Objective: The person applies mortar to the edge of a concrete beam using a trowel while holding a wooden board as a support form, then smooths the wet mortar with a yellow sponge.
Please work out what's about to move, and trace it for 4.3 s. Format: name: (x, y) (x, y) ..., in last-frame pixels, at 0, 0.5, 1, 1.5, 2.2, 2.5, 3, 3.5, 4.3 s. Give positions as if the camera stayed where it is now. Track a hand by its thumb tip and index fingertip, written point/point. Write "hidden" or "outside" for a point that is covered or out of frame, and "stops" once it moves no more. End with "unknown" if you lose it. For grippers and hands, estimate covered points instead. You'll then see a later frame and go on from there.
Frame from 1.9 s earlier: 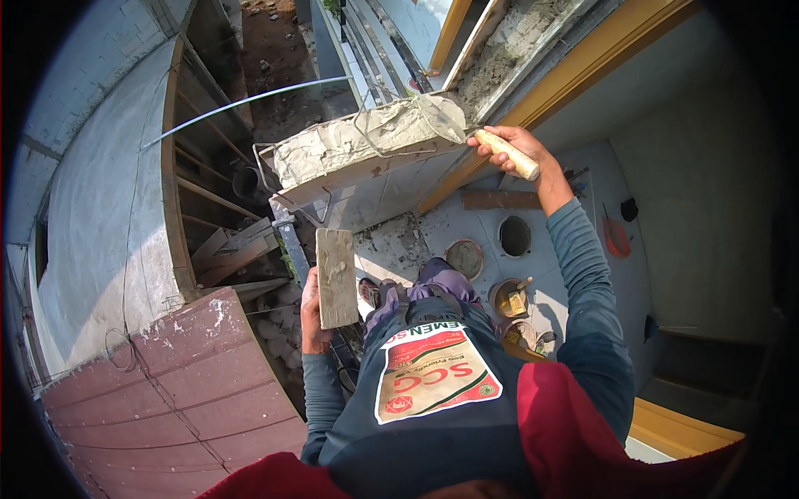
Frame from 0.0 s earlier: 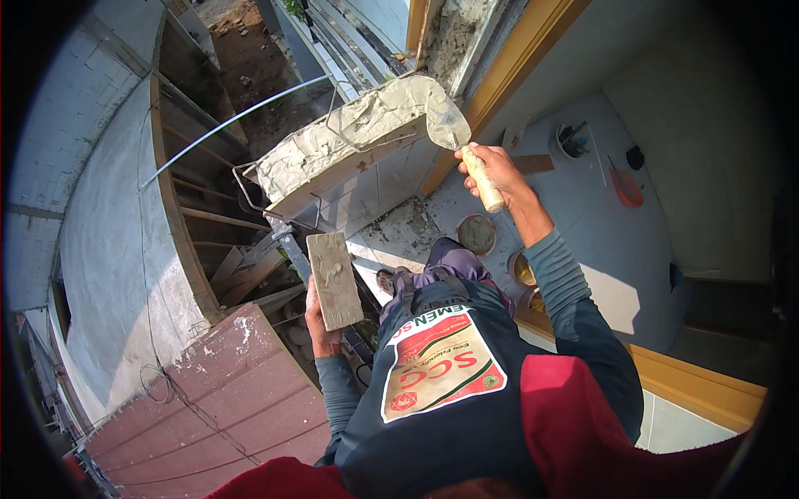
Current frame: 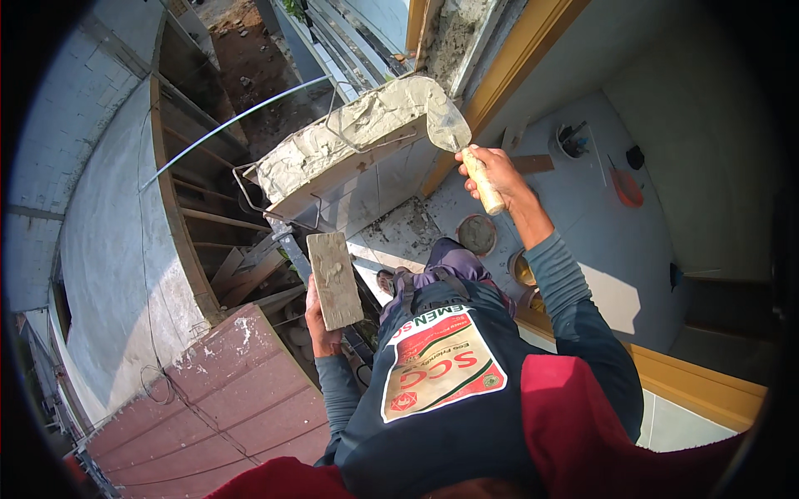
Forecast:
steel trowel with wooden handle: (463, 152) (471, 145) (446, 145) (441, 125) (495, 172) (478, 168) (478, 152) (478, 161) (433, 137)
wooden plastering float board: (333, 281) (332, 278) (334, 285) (354, 255) (399, 219) (392, 212) stops
left hand: (324, 292)/(321, 265) (323, 289)/(320, 263) (326, 293)/(322, 268) (345, 268)/(341, 239) (391, 230)/(392, 210) (384, 214)/(391, 203) (378, 210)/(388, 203) (381, 203)/(393, 198) (384, 203)/(396, 201)
right hand: (472, 145)/(459, 159) (466, 157)/(470, 156) (451, 172)/(458, 167) (455, 139)/(444, 144) (513, 176)/(502, 187) (500, 169)/(484, 180) (491, 153)/(482, 169) (499, 159)/(486, 174) (453, 128)/(446, 149)

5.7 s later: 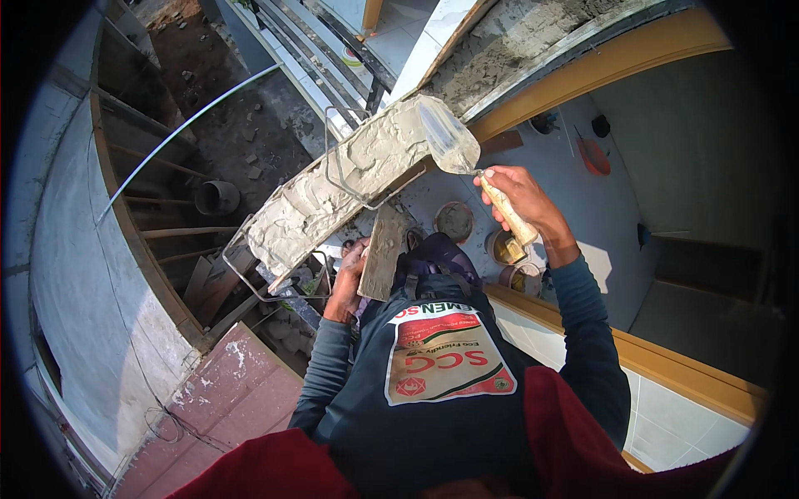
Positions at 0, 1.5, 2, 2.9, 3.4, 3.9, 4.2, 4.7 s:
steel trowel with wooden handle: (473, 171) (460, 176) (467, 165) (449, 189) (465, 158) (445, 175) (451, 171) (478, 147)
wooden plastering float board: (382, 253) (382, 248) (383, 248) (383, 250) (383, 252) (382, 253) (382, 255) (417, 240)
bent steel rod clamp: (337, 186) (337, 186) (337, 186) (337, 186) (337, 186) (337, 186) (337, 186) (351, 175)
left hand: (371, 248)/(381, 241) (372, 245)/(382, 236) (372, 247)/(382, 236) (373, 247)/(384, 238) (373, 248)/(384, 239) (372, 251)/(382, 242) (373, 251)/(380, 237) (414, 240)/(388, 191)
right hand: (487, 172)/(479, 186) (479, 175)/(468, 191) (479, 164)/(469, 179) (465, 192)/(456, 207) (478, 161)/(475, 177) (464, 202)/(467, 197) (472, 199)/(474, 180) (505, 178)/(495, 175)

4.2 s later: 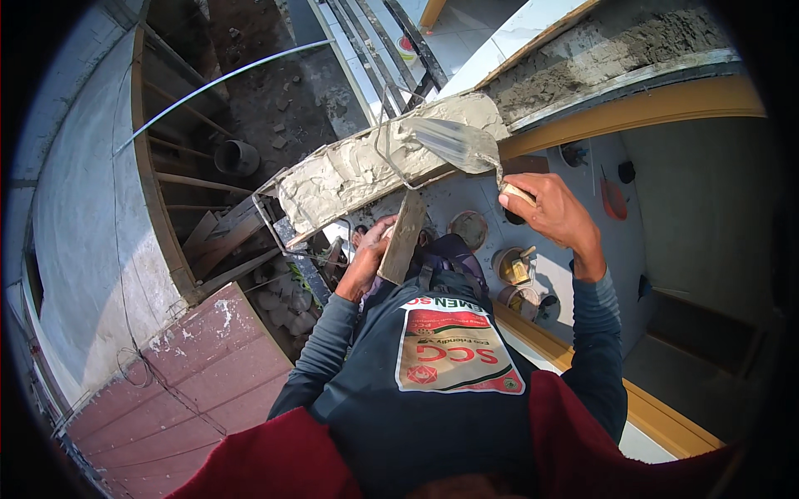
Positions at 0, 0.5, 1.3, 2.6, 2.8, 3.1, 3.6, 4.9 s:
steel trowel with wooden handle: (489, 167) (519, 151) (507, 187) (424, 220) (444, 240) (452, 178) (464, 189) (459, 179)
wooden plastering float board: (402, 236) (443, 225) (447, 233) (378, 281) (377, 283) (379, 278) (375, 282) (373, 282)
bent steel rod clamp: (383, 157) (398, 147) (490, 101) stops
left hand: (394, 230)/(403, 219) (441, 223)/(425, 174) (443, 234)/(423, 199) (373, 286)/(372, 264) (371, 289)/(371, 266) (372, 286)/(372, 264) (370, 290)/(371, 267) (366, 287)/(367, 269)
right hand: (505, 196)/(507, 180) (537, 184)/(528, 180) (538, 196)/(513, 201) (437, 221)/(440, 231) (461, 233)/(460, 242) (466, 174)/(464, 187) (478, 192)/(484, 201) (476, 172)/(471, 187)

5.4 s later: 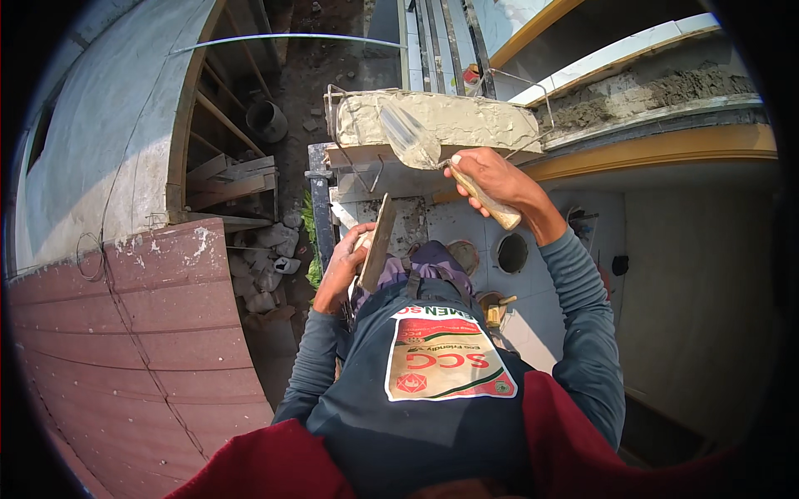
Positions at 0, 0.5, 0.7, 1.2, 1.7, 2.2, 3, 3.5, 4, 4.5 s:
steel trowel with wooden handle: (442, 163) (444, 165) (444, 180) (423, 146) (427, 170) (417, 159) (450, 153) (476, 160) (493, 167) (520, 174)
wooden plastering float board: (377, 243) (377, 242) (377, 244) (375, 245) (369, 247) (366, 244) (361, 248) stops
left hand: (370, 244)/(375, 227) (369, 244)/(373, 227) (370, 246)/(376, 227) (369, 245)/(375, 228) (361, 250)/(367, 234) stops
right hand: (458, 159)/(455, 179) (462, 155)/(463, 175) (462, 170)/(465, 189) (439, 140)/(447, 161) (444, 166)/(454, 183) (434, 159)/(450, 165) (465, 153)/(478, 169) (490, 160)/(496, 179) (501, 183)/(509, 187) (537, 174)/(531, 193)

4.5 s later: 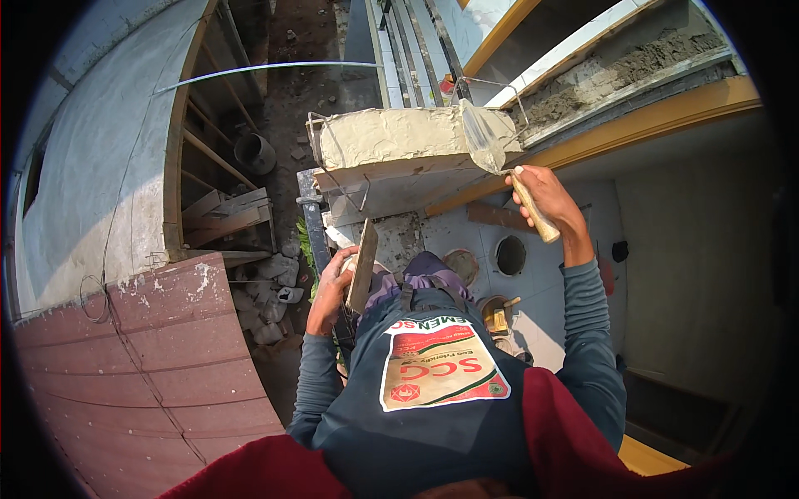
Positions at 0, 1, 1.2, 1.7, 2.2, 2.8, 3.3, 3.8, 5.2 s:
steel trowel with wooden handle: (502, 171) (480, 171) (448, 187) (513, 195) (572, 218) (513, 188) (519, 176) (501, 166) (494, 177)
wooden plastering float board: (362, 264) (370, 266) (371, 265) (412, 248) (503, 176) (431, 201) (410, 220) (417, 223) (420, 221)
bent steel rod clamp: (521, 106) (521, 106) (521, 106) (521, 106) (518, 113) (437, 126) (438, 119) stops
left hand: (356, 266)/(361, 251) (363, 266)/(367, 250) (364, 268)/(370, 249) (408, 252)/(411, 226) (504, 165)/(498, 131) (429, 197)/(417, 161) (407, 219)/(410, 190) (413, 221)/(421, 197) (416, 218)/(425, 195)
right hand: (518, 168)/(515, 187) (491, 171)/(486, 187) (462, 184)/(458, 202) (549, 200)/(525, 210) (594, 234)/(575, 233) (525, 186)/(512, 200) (532, 174)/(519, 189) (510, 163)/(503, 181) (511, 173)/(502, 192)

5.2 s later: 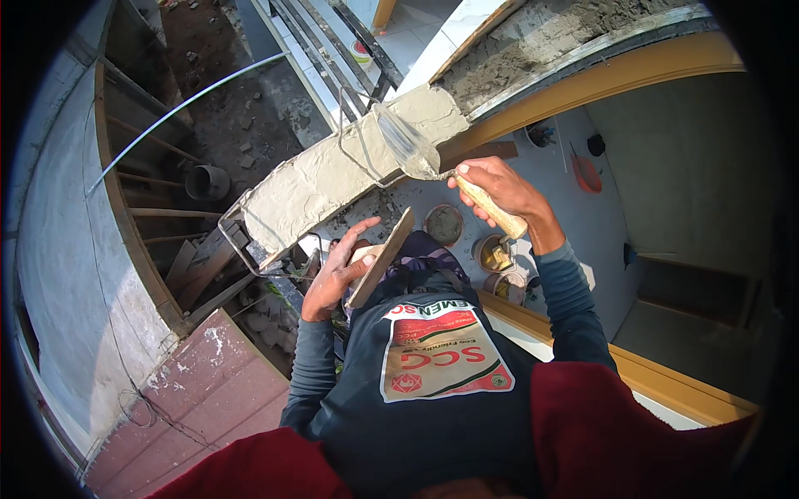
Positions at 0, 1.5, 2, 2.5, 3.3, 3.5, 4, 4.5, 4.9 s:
steel trowel with wooden handle: (443, 175) (475, 171) (488, 197) (472, 222) (481, 146) (468, 167) (470, 174) (473, 213) (458, 179)
wooden plastering float board: (382, 257) (383, 258) (393, 245) (428, 206) (428, 154) (381, 141) (308, 206) (278, 239) (293, 228)
left hand: (376, 260)/(376, 221) (378, 262)/(379, 222) (388, 247)/(392, 221) (407, 199)/(437, 188) (407, 156)/(432, 138) (363, 150)/(382, 125) (279, 232)/(298, 194) (259, 272)/(267, 230) (267, 253)/(289, 214)
right hand: (462, 167)/(459, 187) (486, 175)/(481, 189) (501, 200)/(493, 213) (510, 230)/(490, 240) (475, 187)/(490, 176) (475, 202)/(487, 193) (484, 206)/(479, 199) (497, 232)/(486, 231) (459, 197)/(452, 195)

